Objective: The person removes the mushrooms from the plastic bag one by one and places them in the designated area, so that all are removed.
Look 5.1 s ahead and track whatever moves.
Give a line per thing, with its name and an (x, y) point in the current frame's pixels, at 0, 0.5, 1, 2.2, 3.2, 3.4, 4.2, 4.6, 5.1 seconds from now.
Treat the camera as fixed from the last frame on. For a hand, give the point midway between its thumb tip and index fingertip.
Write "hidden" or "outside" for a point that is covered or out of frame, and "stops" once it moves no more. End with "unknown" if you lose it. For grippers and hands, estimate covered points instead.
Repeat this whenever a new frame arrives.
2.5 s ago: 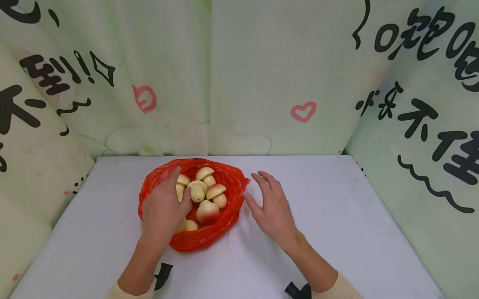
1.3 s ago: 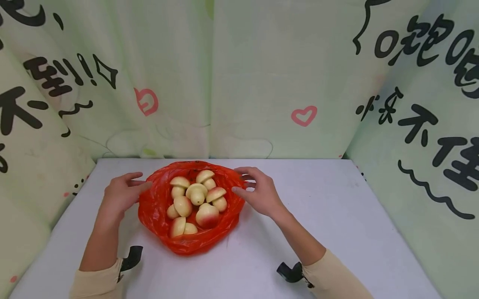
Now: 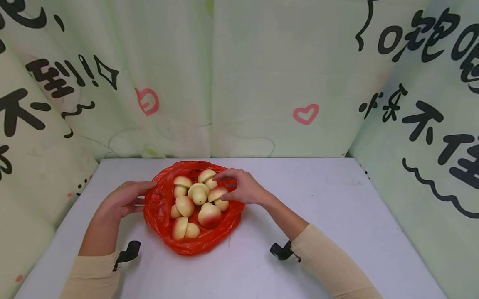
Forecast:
cream mushroom with red-tipped cap: (219, 197) (219, 197) (218, 197) (219, 197) (221, 189) (221, 187) (235, 175) (243, 172) (254, 171)
right hand: (224, 188) (224, 192) (224, 194) (225, 196) (227, 188) (228, 186) (241, 175) (249, 172) (259, 171)

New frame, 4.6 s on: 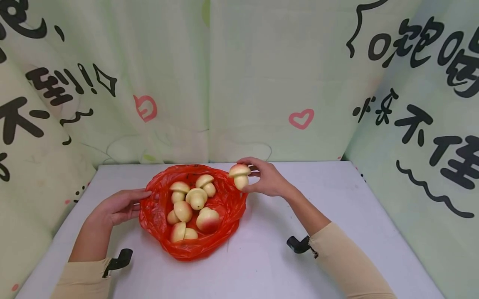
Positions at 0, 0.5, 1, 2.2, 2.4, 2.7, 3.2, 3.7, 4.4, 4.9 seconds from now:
cream mushroom with red-tipped cap: (240, 175) (250, 175) (259, 177) (266, 183) (266, 183) (266, 183) (264, 184) (260, 185) (261, 185) (264, 184)
right hand: (246, 176) (256, 175) (264, 176) (270, 183) stops

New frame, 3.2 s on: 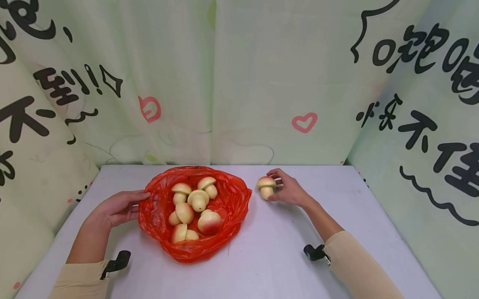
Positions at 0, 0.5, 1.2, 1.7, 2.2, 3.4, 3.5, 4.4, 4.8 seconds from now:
right hand: (273, 186) (272, 186) (269, 186) (272, 186) (272, 186) (254, 175) (251, 177) (229, 194) (224, 197)

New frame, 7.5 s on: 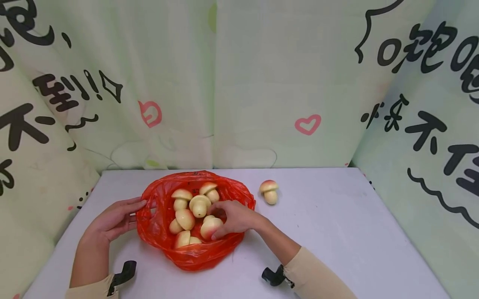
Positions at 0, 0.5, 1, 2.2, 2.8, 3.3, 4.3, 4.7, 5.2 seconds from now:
cream mushroom with red-tipped cap: (212, 228) (213, 226) (215, 221) (227, 211) (238, 207) (249, 198) (272, 187) (280, 184) (284, 183)
right hand: (217, 224) (217, 224) (219, 218) (230, 209) (242, 205) (253, 196) (276, 184) (282, 182) (286, 179)

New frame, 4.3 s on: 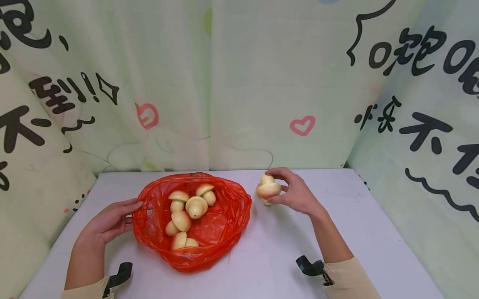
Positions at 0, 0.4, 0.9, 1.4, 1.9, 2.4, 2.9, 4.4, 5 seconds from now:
cream mushroom with red-tipped cap: (268, 188) (276, 185) (279, 183) (282, 183) (286, 186) (286, 192) stops
right hand: (271, 185) (277, 183) (281, 180) (285, 180) (288, 184) (288, 189) (286, 190) (288, 183) (287, 176)

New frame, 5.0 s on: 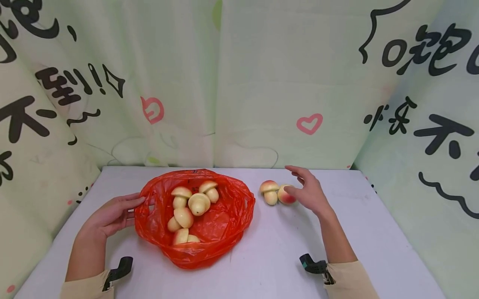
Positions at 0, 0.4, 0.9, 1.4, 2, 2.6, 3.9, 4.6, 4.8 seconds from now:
right hand: (292, 176) (281, 176) (271, 179) (251, 187) (226, 198) (207, 216) (193, 239) stops

